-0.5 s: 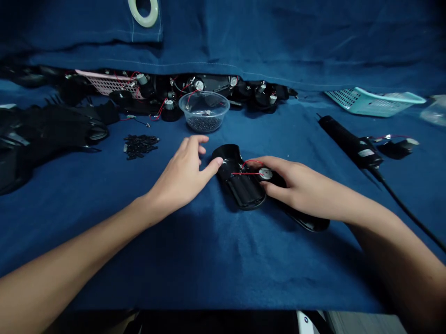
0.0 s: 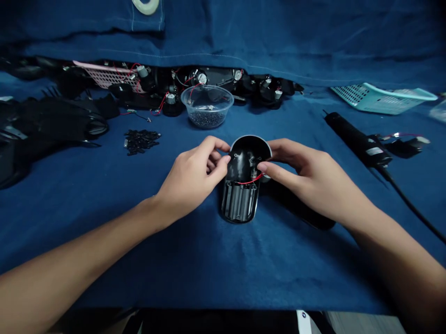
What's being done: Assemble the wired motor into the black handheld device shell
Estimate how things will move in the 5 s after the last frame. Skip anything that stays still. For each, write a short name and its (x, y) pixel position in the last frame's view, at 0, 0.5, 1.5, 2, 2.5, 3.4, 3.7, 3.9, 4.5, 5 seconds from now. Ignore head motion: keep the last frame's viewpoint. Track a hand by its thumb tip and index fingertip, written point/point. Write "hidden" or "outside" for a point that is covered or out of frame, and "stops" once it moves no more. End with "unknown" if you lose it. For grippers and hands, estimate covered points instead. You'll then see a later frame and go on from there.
black shell half with ribbed battery compartment: (243, 180) (254, 171) (257, 172) (234, 185) (233, 183) (234, 177) (232, 171) (231, 168) (232, 165) (237, 165)
flat black shell half with wired motor: (289, 199) (287, 195) (290, 194) (277, 188) (282, 183) (280, 173) (281, 173) (280, 171) (272, 164) (273, 158)
left hand: (228, 159)/(228, 154) (229, 163)/(242, 141) (224, 163)/(239, 141) (221, 164)/(214, 170) (219, 164)/(221, 148) (221, 160)/(219, 151) (222, 156)/(221, 156) (224, 149)/(221, 149) (231, 148)/(225, 143) (226, 159)/(234, 152)
right hand: (260, 164)/(253, 152) (271, 167)/(267, 141) (274, 172)/(276, 146) (256, 183)/(251, 157) (259, 194)/(256, 167) (270, 157)/(270, 143) (272, 156)/(267, 153) (272, 156)/(266, 152) (276, 149)/(270, 143) (282, 148)/(267, 131)

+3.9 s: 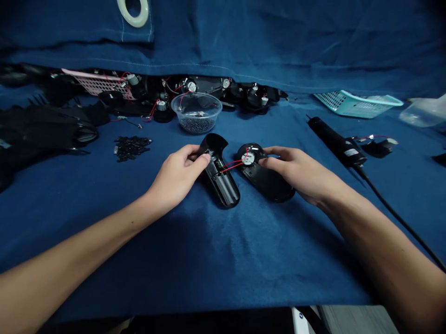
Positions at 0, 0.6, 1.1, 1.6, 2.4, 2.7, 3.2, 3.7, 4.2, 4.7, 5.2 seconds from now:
black shell half with ribbed battery compartment: (220, 172) (220, 169) (224, 169) (229, 172) (226, 169) (221, 170) (225, 171) (227, 175) (229, 167) (225, 169) (230, 161)
flat black shell half with wired motor: (266, 173) (257, 167) (257, 161) (259, 161) (260, 157) (258, 157) (241, 179) (240, 183) (238, 182) (235, 181) (236, 184)
left hand: (212, 154)/(210, 154) (218, 153)/(213, 148) (213, 163)/(221, 157) (214, 161)/(228, 156) (216, 150)/(220, 152) (217, 146)/(221, 164) (223, 152)/(225, 160) (225, 157)/(228, 166) (235, 170)/(231, 145) (231, 161)/(229, 146) unknown
right hand: (258, 159)/(253, 155) (260, 153)/(254, 147) (265, 152)/(252, 136) (262, 150)/(251, 136) (266, 146)/(258, 132) (261, 151)/(256, 132) (236, 176)/(239, 144) (233, 183)/(233, 150) (230, 196)/(246, 145) (228, 188)/(239, 146) (229, 173)/(236, 153)

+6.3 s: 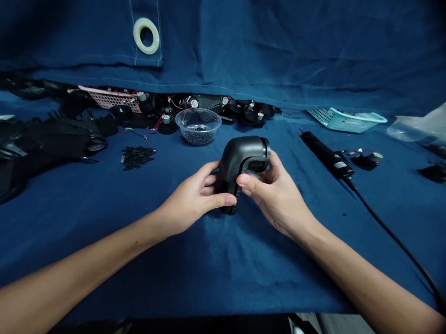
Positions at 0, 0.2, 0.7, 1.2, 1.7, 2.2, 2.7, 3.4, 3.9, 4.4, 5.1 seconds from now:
flat black shell half with wired motor: (242, 177) (241, 180) (241, 181) (246, 176) (252, 176) (249, 175) (244, 177) (242, 180) (248, 178) (251, 179) (247, 180)
left hand: (239, 199)/(230, 164) (238, 203)/(235, 164) (237, 205)/(236, 165) (239, 203)/(237, 163) (240, 194)/(238, 162) (242, 197)/(236, 158) (240, 205)/(225, 151) (238, 209)/(229, 155) (240, 206)/(230, 153) (242, 204)/(228, 152) (236, 212)/(227, 149)
right hand: (238, 178)/(251, 146) (237, 185)/(249, 146) (236, 186)/(249, 150) (241, 184)/(255, 145) (249, 178)/(255, 151) (250, 173)/(255, 153) (242, 181)/(250, 146) (239, 184)/(249, 150) (244, 181)/(250, 152) (249, 179)/(250, 158) (245, 181)/(249, 160)

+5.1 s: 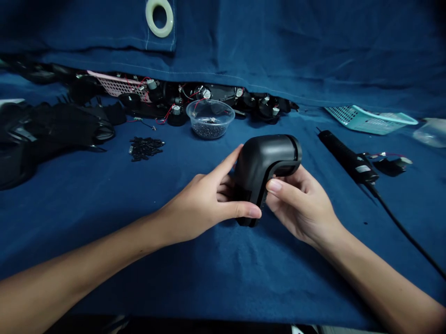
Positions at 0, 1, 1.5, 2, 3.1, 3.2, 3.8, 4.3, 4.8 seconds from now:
flat black shell half with wired motor: (268, 179) (274, 180) (283, 180) (276, 182) (263, 180) (263, 180) (262, 180) (259, 182) (263, 181)
left hand: (253, 214)/(244, 144) (258, 213)/(243, 142) (258, 216)/(248, 143) (258, 210)/(248, 154) stops
right hand: (266, 181)/(271, 157) (274, 181)/(272, 166) (276, 185)/(276, 157) (278, 179)/(270, 166) (263, 180)/(267, 150) (262, 179)/(267, 149) (261, 182)/(267, 147) stops

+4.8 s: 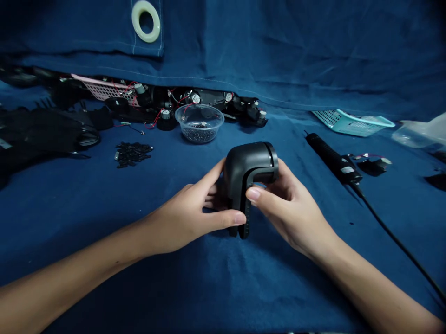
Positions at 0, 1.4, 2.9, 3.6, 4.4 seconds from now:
black shell half with ribbed battery compartment: (236, 179) (221, 179) (227, 176) (224, 185) (236, 178)
flat black shell half with wired motor: (249, 186) (272, 191) (276, 187) (255, 201) (255, 201)
left hand: (245, 215)/(239, 159) (223, 189)/(230, 166) (228, 187)/(236, 164) (216, 171)/(240, 182) (217, 174)/(229, 190)
right hand: (246, 189)/(252, 154) (281, 162)/(263, 150) (293, 173)/(274, 137) (260, 178)/(253, 148) (254, 190)/(239, 170)

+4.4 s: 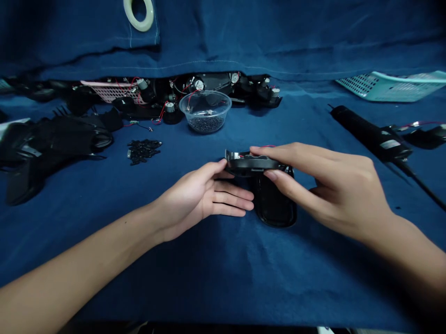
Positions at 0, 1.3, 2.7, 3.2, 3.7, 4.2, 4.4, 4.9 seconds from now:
black shell half with ribbed battery compartment: (249, 164) (254, 164) (237, 196) (230, 183) (232, 184) stops
left hand: (228, 162)/(243, 178) (229, 164)/(249, 177) (237, 167)/(246, 155) (224, 158)/(235, 142) (225, 159)/(239, 141) (225, 158)/(243, 144) (225, 158)/(243, 144) (221, 160)/(240, 142)
right hand: (271, 175)/(253, 154) (279, 174)/(259, 159) (245, 191)/(246, 200) (263, 179)/(265, 184) (249, 188)/(244, 187) (244, 188)/(236, 187) (244, 191)/(238, 189) (252, 189)/(251, 192)

